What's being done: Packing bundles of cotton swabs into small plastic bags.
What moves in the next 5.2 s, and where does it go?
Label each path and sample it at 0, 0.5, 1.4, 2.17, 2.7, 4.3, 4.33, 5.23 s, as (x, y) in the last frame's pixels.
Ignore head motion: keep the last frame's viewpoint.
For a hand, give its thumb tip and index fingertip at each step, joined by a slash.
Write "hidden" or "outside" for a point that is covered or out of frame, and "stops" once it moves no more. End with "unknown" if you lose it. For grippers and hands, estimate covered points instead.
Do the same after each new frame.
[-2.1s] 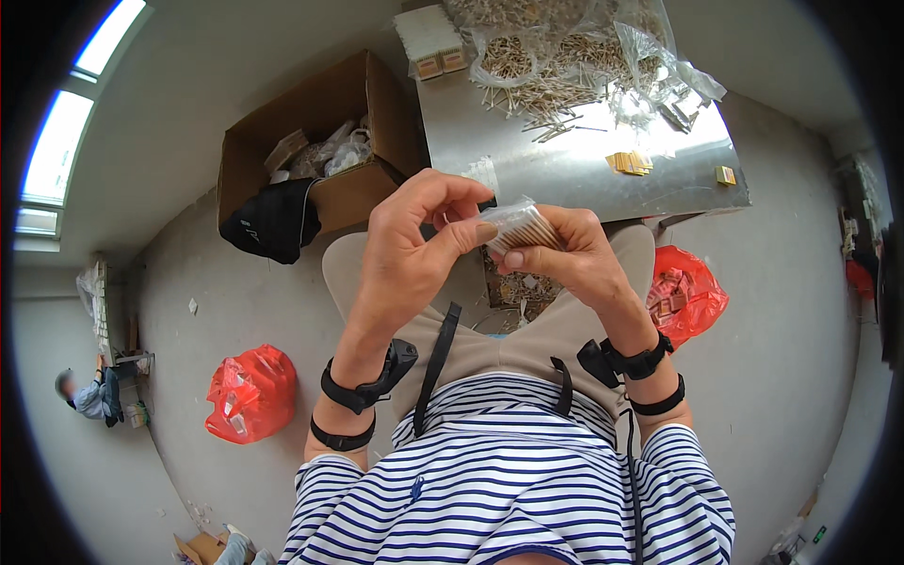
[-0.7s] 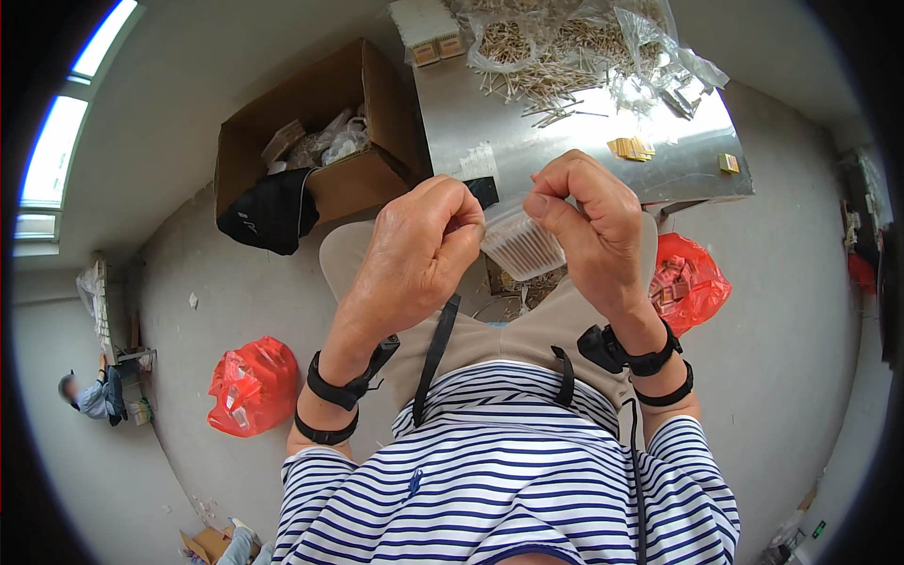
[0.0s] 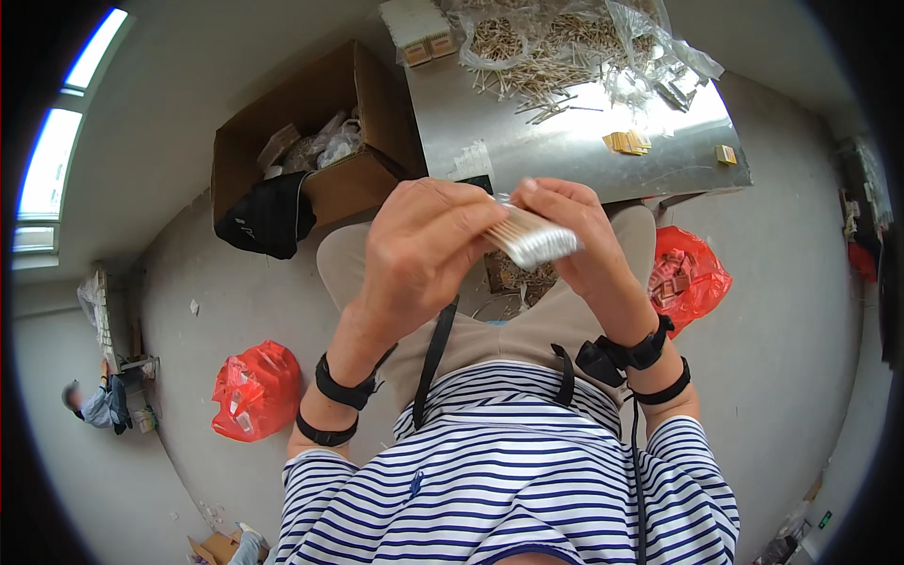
small clear bag of cotton swabs: (531, 236) (519, 225) (491, 239) (509, 258) (512, 243) (506, 228) (506, 227) (530, 240)
left hand: (488, 242)/(503, 216) (502, 243)/(494, 203) (447, 152)/(507, 197) (478, 153)/(491, 103) (472, 146)/(487, 105) (537, 262)/(536, 223) (538, 260)/(536, 221) (558, 264)/(562, 227)
right hand: (527, 191)/(513, 205) (522, 246)/(515, 210) (521, 206)/(482, 213) (502, 159)/(502, 112) (509, 152)/(510, 115) (508, 251)/(495, 215) (508, 249)/(495, 214) (529, 240)/(510, 228)

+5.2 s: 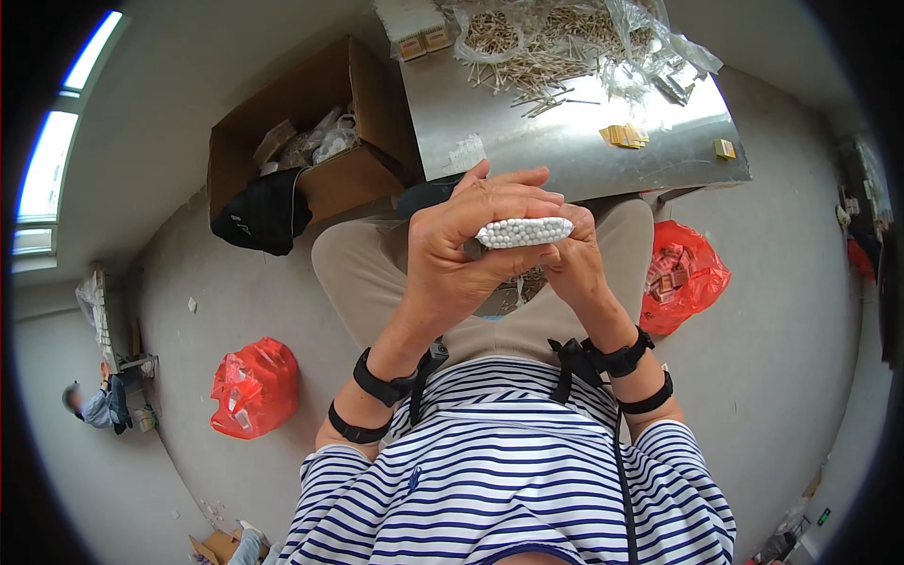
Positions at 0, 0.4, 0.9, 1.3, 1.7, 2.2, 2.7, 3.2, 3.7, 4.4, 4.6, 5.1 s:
small clear bag of cotton swabs: (524, 233) (526, 232) (544, 218) (549, 218) (543, 222) (545, 220) (500, 180) (509, 170) (552, 222) (543, 251) (540, 252) (536, 247)
left hand: (553, 258)/(556, 220) (552, 258)/(552, 219) (480, 253)/(479, 179) outside (532, 543)/(560, 564) (566, 404)/(594, 349) (504, 202)/(493, 185) (496, 173)/(488, 174) (527, 206)/(510, 124) (536, 260)/(556, 233) (536, 261)/(551, 235) (537, 257)/(543, 236)
right hand: (524, 233)/(503, 221) (523, 234)/(502, 219) (531, 227)/(521, 225) (527, 234)/(517, 223) (521, 240)/(512, 224) (522, 239)/(512, 226) (530, 213)/(523, 212) (576, 145)/(550, 175) (582, 164)/(548, 173) (549, 183)/(517, 199) (542, 186)/(515, 202) (537, 189)/(514, 208)

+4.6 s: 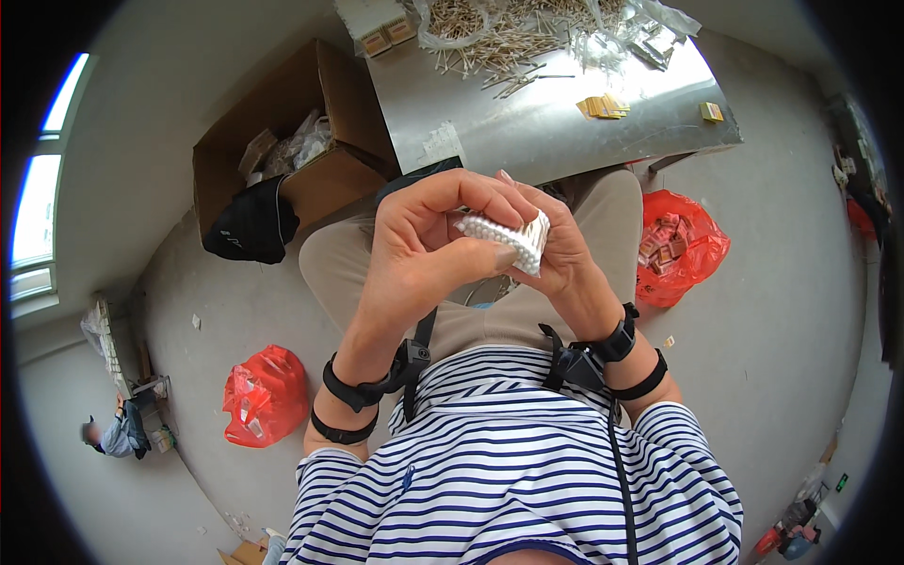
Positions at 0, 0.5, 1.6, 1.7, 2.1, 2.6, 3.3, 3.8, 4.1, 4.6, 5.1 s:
small clear bag of cotton swabs: (510, 239) (506, 234) (502, 254) (492, 259) (493, 254) (462, 225) (489, 230) (499, 222) (500, 226) (500, 229) (500, 218)
left hand: (498, 251)/(513, 221) (503, 246)/(505, 223) (515, 301)/(525, 242) (529, 311)/(540, 243) (521, 311)/(537, 249) (380, 130)/(463, 199) (458, 126)/(479, 91) (458, 123)/(501, 114) (462, 122)/(503, 109) (465, 132)/(505, 116) (458, 119)/(509, 121)
right hand: (510, 169)/(484, 188) (506, 173)/(485, 194) (522, 201)/(493, 211) (533, 207)/(501, 216) (549, 217)/(515, 224) (513, 169)/(490, 179) (496, 136)/(495, 93) (501, 128)/(509, 92) (515, 106)/(492, 80) (505, 111)/(497, 80) (506, 112)/(496, 83)

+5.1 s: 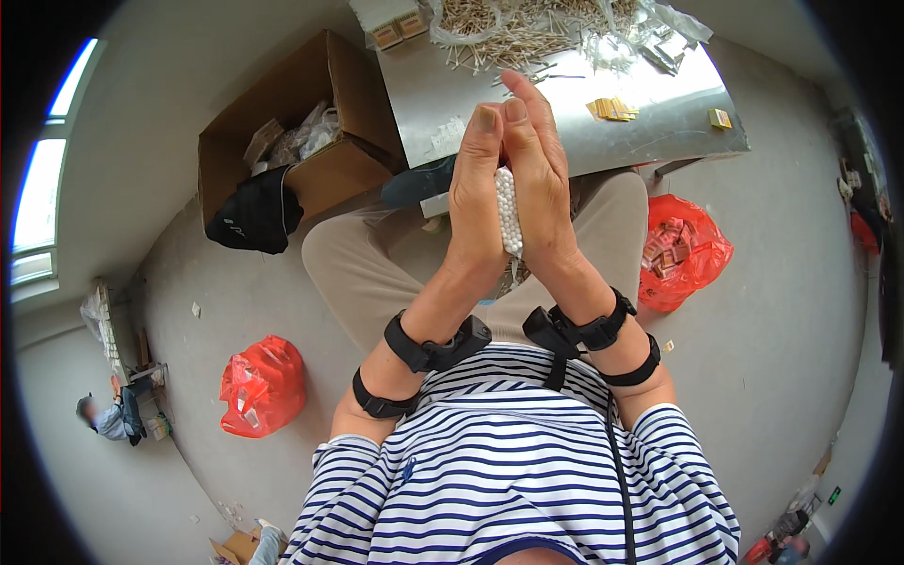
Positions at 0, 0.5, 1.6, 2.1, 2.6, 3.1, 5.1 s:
small clear bag of cotton swabs: (508, 213) (503, 221) (505, 183) (501, 224) (514, 232) (517, 235) (541, 247)
left hand: (471, 113)/(520, 117) (476, 120)/(511, 121) (529, 222)/(507, 117) (529, 264)/(531, 217) (533, 272)/(539, 225) (535, 277)/(548, 218) (531, 259)/(536, 227)
right hand: (518, 108)/(508, 79) (516, 104)/(494, 82) (519, 175)/(506, 188) (523, 178)/(515, 194) (530, 180)/(512, 190) (526, 177)/(516, 190) (524, 189)/(505, 202)

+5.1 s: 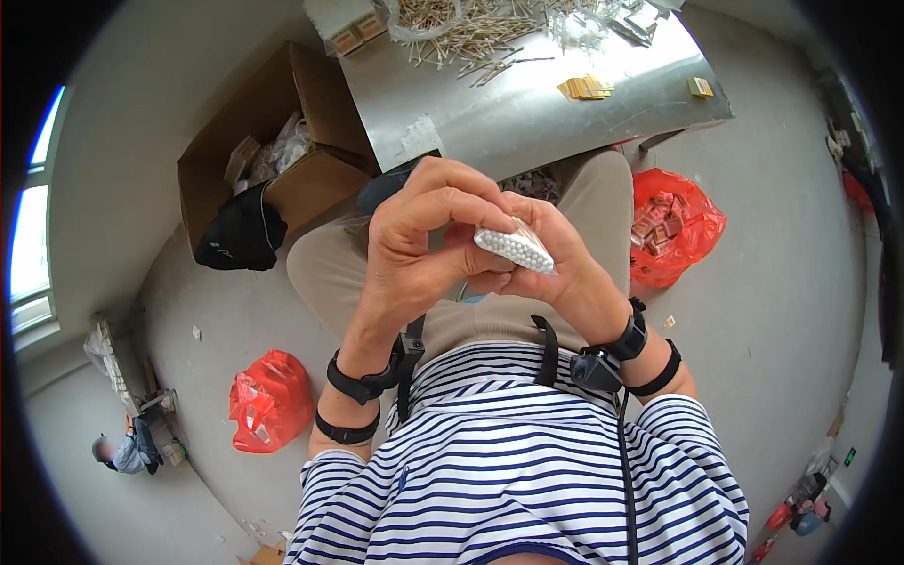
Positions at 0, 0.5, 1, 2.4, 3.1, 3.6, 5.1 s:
small clear bag of cotton swabs: (514, 246) (519, 243) (512, 240) (520, 232) (519, 230) (522, 231) (536, 199)
left hand: (503, 261)/(503, 228) (510, 259)/(510, 224) (503, 245)/(516, 229) (512, 233)/(515, 210) (510, 236)/(517, 218) (511, 233)/(519, 218) (527, 215)/(531, 167)
right hand: (494, 186)/(474, 203) (498, 192)/(476, 207) (497, 193)/(475, 202) (510, 184)/(492, 196) (521, 176)/(492, 190) (520, 177)/(492, 192) (546, 162)/(534, 170)

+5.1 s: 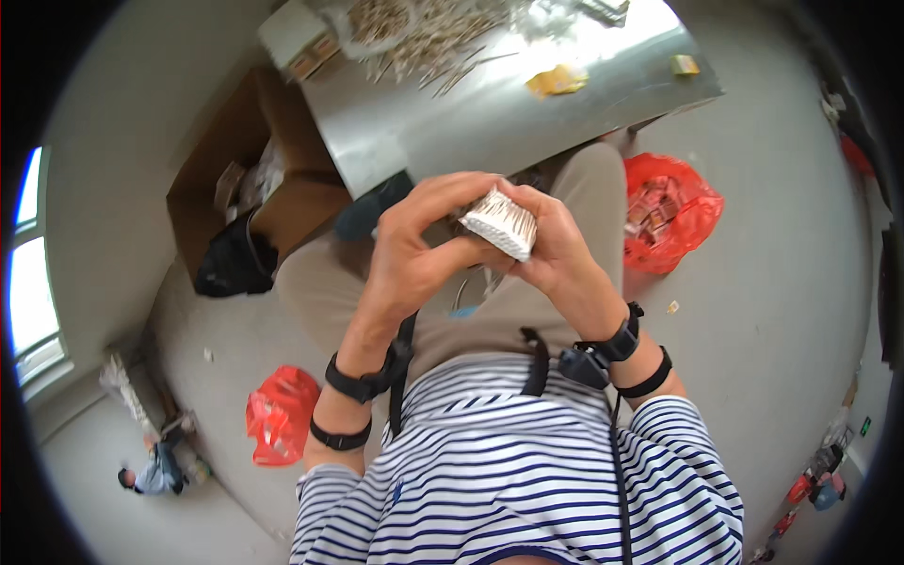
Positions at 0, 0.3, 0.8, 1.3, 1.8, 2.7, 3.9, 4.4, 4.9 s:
small clear bag of cotton swabs: (500, 223) (634, 89) (626, 49) (623, 50) (603, 117) (589, 187) (619, 72) (563, 125) (567, 127)
left hand: (488, 246)/(487, 194) (458, 220)/(457, 200) (480, 212)/(479, 197) (490, 207)/(487, 195) (561, 152)/(538, 73) (605, 214)/(621, 180) (515, 187)/(514, 176) (560, 139)/(556, 127) (565, 155)/(561, 132)
right hand: (511, 177)/(499, 188) (647, 67)/(649, 87) (628, 35)/(636, 49) (626, 42)/(634, 57) (598, 84)/(582, 94) (589, 138)/(562, 142) (622, 49)/(630, 64) (575, 84)/(549, 103) (594, 117)/(596, 113)

